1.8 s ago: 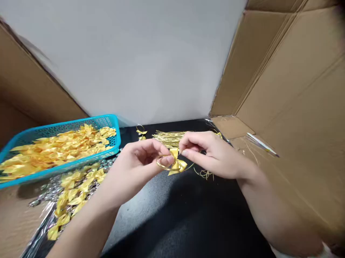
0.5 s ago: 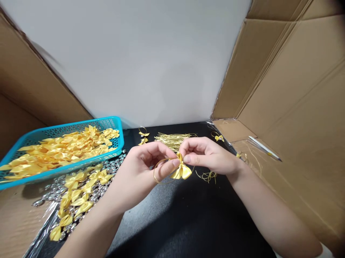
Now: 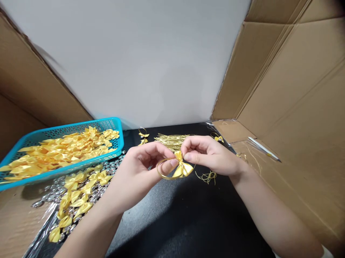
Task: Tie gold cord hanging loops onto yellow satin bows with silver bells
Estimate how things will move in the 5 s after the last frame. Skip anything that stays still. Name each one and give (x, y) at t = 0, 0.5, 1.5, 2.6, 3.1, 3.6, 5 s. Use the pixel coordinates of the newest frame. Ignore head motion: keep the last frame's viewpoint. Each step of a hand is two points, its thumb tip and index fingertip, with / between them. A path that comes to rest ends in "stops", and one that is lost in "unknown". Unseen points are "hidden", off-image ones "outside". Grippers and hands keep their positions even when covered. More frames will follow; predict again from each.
yellow satin bow with silver bell and gold cord: (180, 164) (180, 163) (180, 164) (183, 171) (183, 174) (182, 167) (171, 151)
left hand: (181, 163)/(175, 165) (179, 163)/(173, 164) (181, 163)/(172, 165) (182, 168)/(176, 172) (184, 170)/(176, 173) (181, 166)/(173, 167) (171, 155)/(170, 158)
right hand: (181, 158)/(187, 160) (184, 155)/(189, 160) (187, 156)/(190, 162) (183, 165)/(186, 165) (183, 168)/(186, 168) (184, 161)/(185, 161) (182, 154)/(176, 158)

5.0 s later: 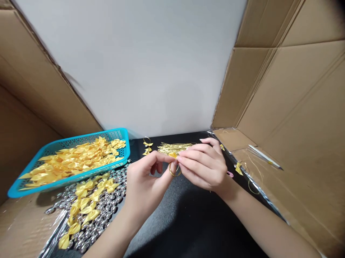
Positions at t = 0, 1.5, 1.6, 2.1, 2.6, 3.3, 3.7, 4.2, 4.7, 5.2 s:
yellow satin bow with silver bell and gold cord: (174, 159) (174, 160) (175, 160) (175, 160) (176, 162) (175, 161) (178, 160) (181, 161) stops
right hand: (184, 162)/(178, 165) (181, 158)/(182, 163) (181, 159)/(182, 164) (182, 157)/(178, 161) (183, 159)/(179, 164) (177, 157)/(174, 159) (181, 153)/(179, 155) (188, 145)/(188, 147) (198, 142)/(198, 143) (203, 148)/(206, 148)

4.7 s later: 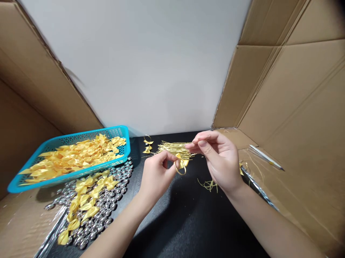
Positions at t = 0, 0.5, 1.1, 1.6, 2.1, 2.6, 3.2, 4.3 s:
yellow satin bow with silver bell and gold cord: (182, 161) (182, 160) (194, 190) (197, 194) (193, 176) (183, 163) (180, 155) (179, 157)
left hand: (177, 162)/(177, 165) (177, 162)/(176, 166) (193, 190)/(189, 189) (206, 197)/(198, 196) (199, 179)/(195, 174) (184, 165)/(181, 165) (177, 157)/(168, 153) (175, 152)/(176, 163)
right hand: (199, 140)/(200, 141) (205, 146)/(208, 145) (208, 131)/(211, 133) (205, 125)/(207, 126) (220, 115)/(221, 117) (199, 135)/(198, 144) (183, 152)/(185, 152) (224, 129)/(226, 122)

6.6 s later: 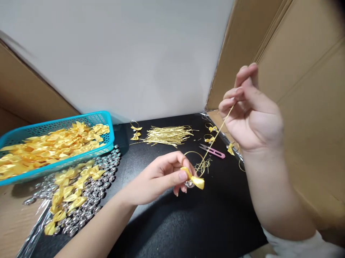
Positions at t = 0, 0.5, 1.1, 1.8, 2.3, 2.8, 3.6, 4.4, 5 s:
yellow satin bow with silver bell and gold cord: (192, 178) (197, 164) (195, 161) (160, 135) (165, 138) (163, 137) (166, 139) (160, 138) (160, 138)
left hand: (191, 172)/(186, 176) (192, 168)/(191, 176) (189, 168)/(185, 170) (159, 151)/(164, 156) (160, 150)/(165, 157) (156, 137)/(157, 140) (163, 142)/(160, 147) (164, 145)/(159, 139) (164, 141)/(159, 142)
right hand: (239, 79)/(237, 74) (214, 92)/(213, 89) (223, 117)/(242, 93) (167, 146)/(162, 148) (169, 147)/(163, 149) (168, 140)/(165, 147) (171, 143)/(174, 152) (167, 148)/(167, 155) (167, 150)/(168, 158)

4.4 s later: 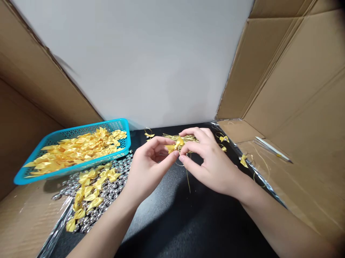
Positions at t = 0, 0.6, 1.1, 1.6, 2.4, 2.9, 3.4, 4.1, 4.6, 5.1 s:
yellow satin bow with silver bell and gold cord: (177, 145) (177, 146) (178, 151) (179, 147) (177, 149) (171, 145) (168, 146) (179, 168) (185, 214) (182, 207)
left hand: (180, 152)/(175, 146) (181, 148)/(176, 149) (184, 155)/(182, 151) (180, 149)/(181, 145) (180, 151)/(182, 143) (176, 146)/(175, 143) (173, 145)/(172, 146) (178, 168)/(181, 163) (190, 212)/(187, 211) (185, 214)/(182, 206)
right hand: (183, 155)/(182, 162) (183, 157)/(184, 165) (184, 152)/(187, 160) (185, 150)/(185, 156) (181, 149)/(183, 154) (191, 149)/(192, 155) (210, 133)/(209, 139) (180, 178)/(194, 188) (185, 234)/(199, 247) (188, 219)/(164, 240)

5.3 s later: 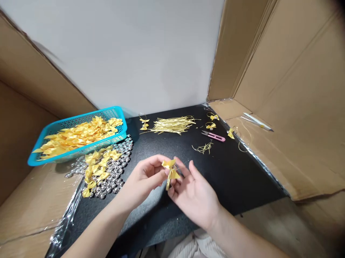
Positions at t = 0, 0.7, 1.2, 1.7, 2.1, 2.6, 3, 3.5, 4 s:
yellow satin bow with silver bell and gold cord: (171, 170) (164, 165) (165, 160) (165, 162) (171, 163) (173, 167) (172, 167) (171, 170) (172, 171)
left hand: (173, 170)/(172, 170) (167, 163)/(166, 165) (170, 158)/(171, 161) (169, 158)/(169, 163) (174, 161)/(172, 165) (174, 161)/(175, 167) (169, 157)/(175, 164) (176, 164)/(175, 170) (176, 164)/(176, 172)
right hand: (188, 160)/(178, 161) (221, 142)/(212, 151) (206, 137)/(214, 150) (209, 134)/(213, 146) (183, 155)/(183, 162) (182, 164)/(177, 167) (179, 164)/(176, 167) (179, 165)/(177, 169) (180, 168)/(176, 173)

